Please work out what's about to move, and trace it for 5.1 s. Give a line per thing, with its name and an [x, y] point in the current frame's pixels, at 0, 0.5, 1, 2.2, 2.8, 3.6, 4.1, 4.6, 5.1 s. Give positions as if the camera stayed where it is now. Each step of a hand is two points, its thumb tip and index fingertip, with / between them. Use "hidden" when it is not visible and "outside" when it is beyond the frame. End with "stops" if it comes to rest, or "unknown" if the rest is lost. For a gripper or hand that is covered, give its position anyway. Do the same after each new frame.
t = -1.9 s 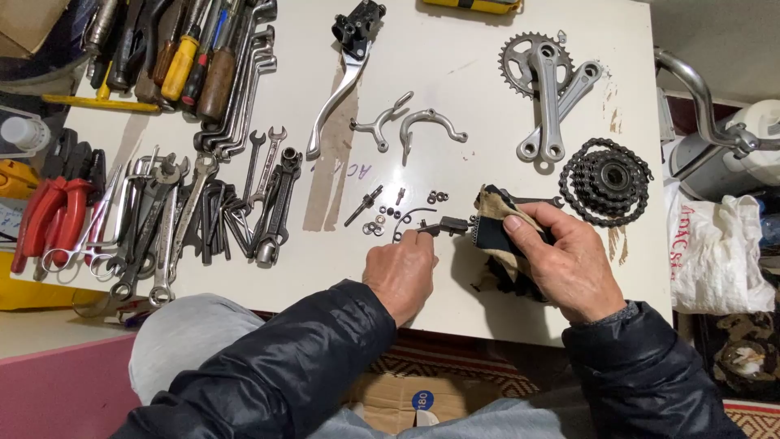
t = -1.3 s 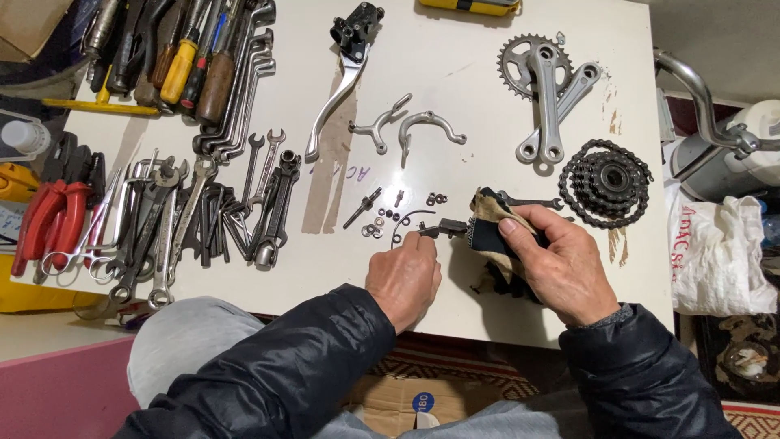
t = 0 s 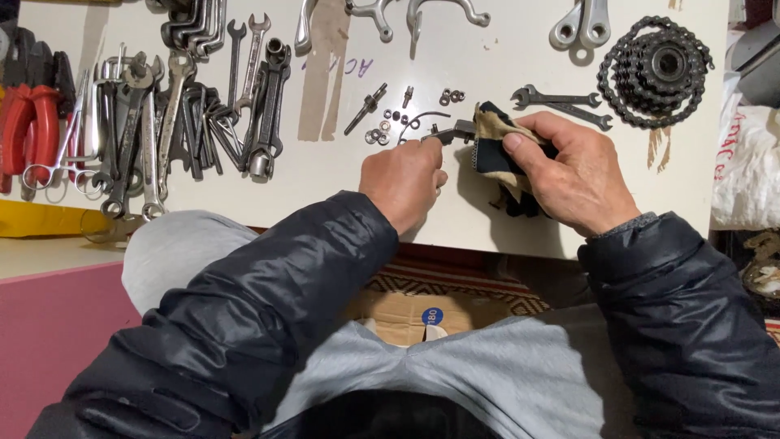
beige and black cloth rag: [502, 156] [508, 163] [513, 155] [561, 167] [523, 173] [539, 165] [515, 174] [517, 185] [523, 183]
small metal washer: hidden hidden hidden [452, 185] [467, 163] [494, 150] hidden hidden hidden
left hand: [439, 177]/[429, 170] [434, 188]/[427, 184] [436, 191]/[424, 187] [442, 187]/[442, 184] [460, 167]/[462, 166] [485, 147]/[488, 151] [485, 170]/[498, 169] [488, 172]/[492, 183] [496, 173]/[500, 181]
right hand: [510, 133]/[505, 130] [517, 139]/[509, 137] [522, 141]/[523, 132] [459, 185]/[458, 195] [535, 165]/[536, 152] [563, 119]/[550, 138] [518, 166]/[516, 165] [513, 165]/[510, 161] [519, 159]/[515, 158]

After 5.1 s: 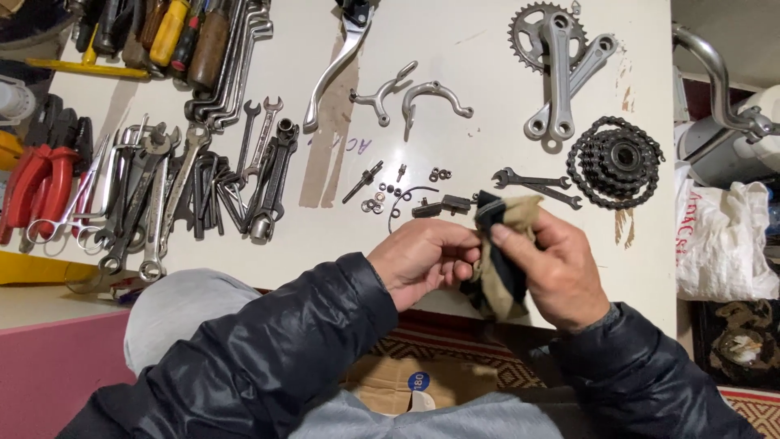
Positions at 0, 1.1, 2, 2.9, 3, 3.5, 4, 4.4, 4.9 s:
beige and black cloth rag: [502, 252] [506, 246] [482, 249] [480, 253] [486, 251] [474, 257] [481, 248] [472, 264] [475, 267]
small metal washer: hidden [472, 204] hidden hidden [469, 216] [461, 211] [453, 206] hidden hidden
left hand: [478, 242]/[481, 249] [461, 204]/[468, 206] [457, 216]/[466, 217] [463, 220]/[464, 225] [465, 218]/[466, 224] [458, 222]/[462, 228] [446, 206]/[452, 216] [463, 221]/[468, 233] [463, 230]/[464, 235]
right hand: [498, 231]/[494, 230] [515, 201]/[512, 209] [481, 214]/[476, 204] [478, 215]/[483, 235] [490, 206]/[489, 232] [476, 219]/[472, 221] [501, 212]/[506, 181] [472, 228]/[471, 228] [483, 242]/[479, 253]

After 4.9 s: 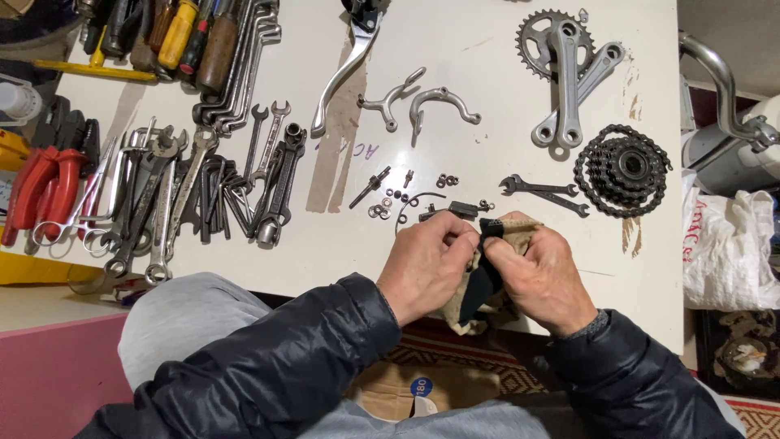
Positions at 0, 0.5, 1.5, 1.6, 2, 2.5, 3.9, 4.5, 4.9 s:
beige and black cloth rag: [483, 273] [471, 269] [485, 263] [486, 263] [467, 275] [469, 273] [475, 272] stops
small metal washer: hidden hidden [467, 227] [465, 227] hidden hidden hidden [471, 251] hidden
left hand: [471, 236]/[472, 240] [464, 223]/[468, 228] [453, 222]/[460, 224] [451, 220]/[456, 224] [462, 233]/[465, 235] [450, 235]/[462, 231] [460, 232]/[467, 226] [457, 245]/[463, 226] [463, 241]/[463, 218]
right hand: [491, 248]/[487, 259] [471, 236]/[476, 207] [502, 220]/[513, 204] [505, 223]/[517, 211] [475, 240]/[475, 231] [466, 249]/[470, 221] [475, 239]/[484, 251] [482, 241]/[494, 242] [486, 230]/[491, 237]

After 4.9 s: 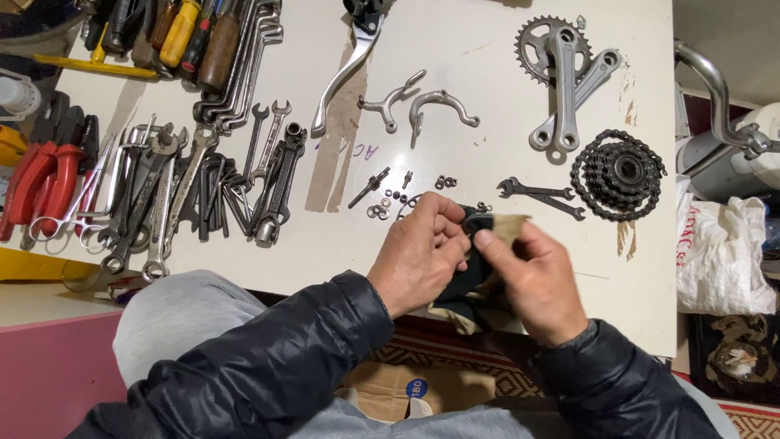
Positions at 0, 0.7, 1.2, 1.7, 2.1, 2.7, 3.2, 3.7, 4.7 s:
beige and black cloth rag: [473, 271] [480, 266] [487, 263] [473, 275] [487, 273] [492, 266] [481, 273] [474, 269] [477, 275]
left hand: [461, 242]/[460, 219] [452, 228]/[455, 210] [447, 223]/[465, 202] [465, 229]/[468, 220] [468, 235]/[475, 232] [467, 235]/[470, 235] [470, 243]/[474, 242] [463, 227]/[466, 229] [469, 245]/[473, 248]
right hand: [483, 231]/[488, 238] [500, 222]/[494, 242] [508, 223]/[503, 229] [489, 234]/[485, 231] [488, 221]/[486, 232] [513, 218]/[507, 219] [486, 246]/[484, 247] [490, 233]/[485, 232] [487, 240]/[480, 240]

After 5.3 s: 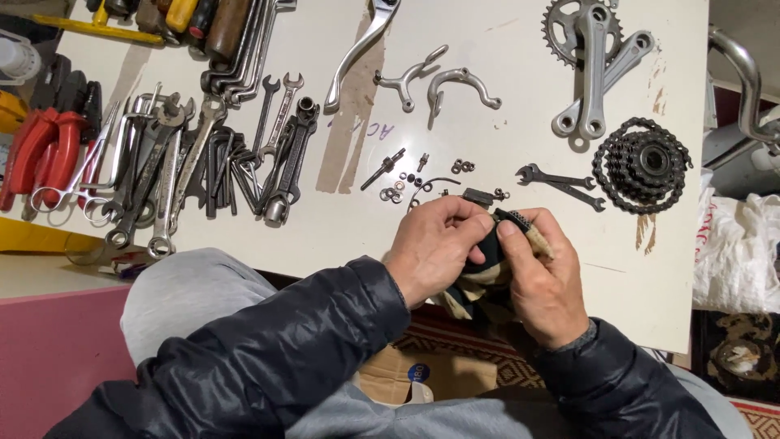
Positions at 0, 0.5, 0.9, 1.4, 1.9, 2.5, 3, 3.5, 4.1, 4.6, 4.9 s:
beige and black cloth rag: [487, 263] [508, 253] [493, 266] [483, 267] [498, 267] [490, 271] [487, 274] [492, 277] [492, 266] [497, 264] [509, 252]
left hand: [488, 221]/[490, 225] [489, 229]/[489, 232] [492, 228]/[495, 229] [486, 219]/[488, 224] [493, 232]/[493, 237] [495, 230]/[497, 229] [483, 228]/[486, 234] [492, 237]/[489, 250] [495, 217]/[493, 214] [495, 220]/[495, 214] [492, 218]/[489, 227]
right hand: [501, 226]/[495, 226] [541, 206]/[530, 209] [502, 231]/[495, 233] [493, 230]/[486, 231] [520, 221]/[511, 226] [510, 229]/[500, 228] [488, 230]/[488, 209] [495, 239]/[495, 223] [518, 219]/[513, 204] [528, 218]/[527, 199] [562, 209]/[564, 201]

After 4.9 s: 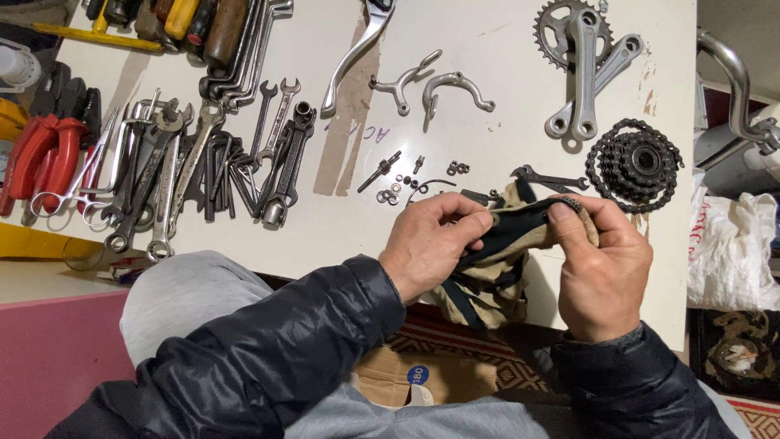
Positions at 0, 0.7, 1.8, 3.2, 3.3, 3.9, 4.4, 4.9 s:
beige and black cloth rag: [506, 250] [495, 262] [497, 253] [494, 261] stops
right hand: [557, 207]/[559, 199] [503, 234]/[497, 223] [508, 233]/[502, 246] [507, 225]/[505, 220] [503, 226]/[504, 214] [517, 224]/[527, 212] [495, 235]/[504, 212] [510, 237]/[511, 226]

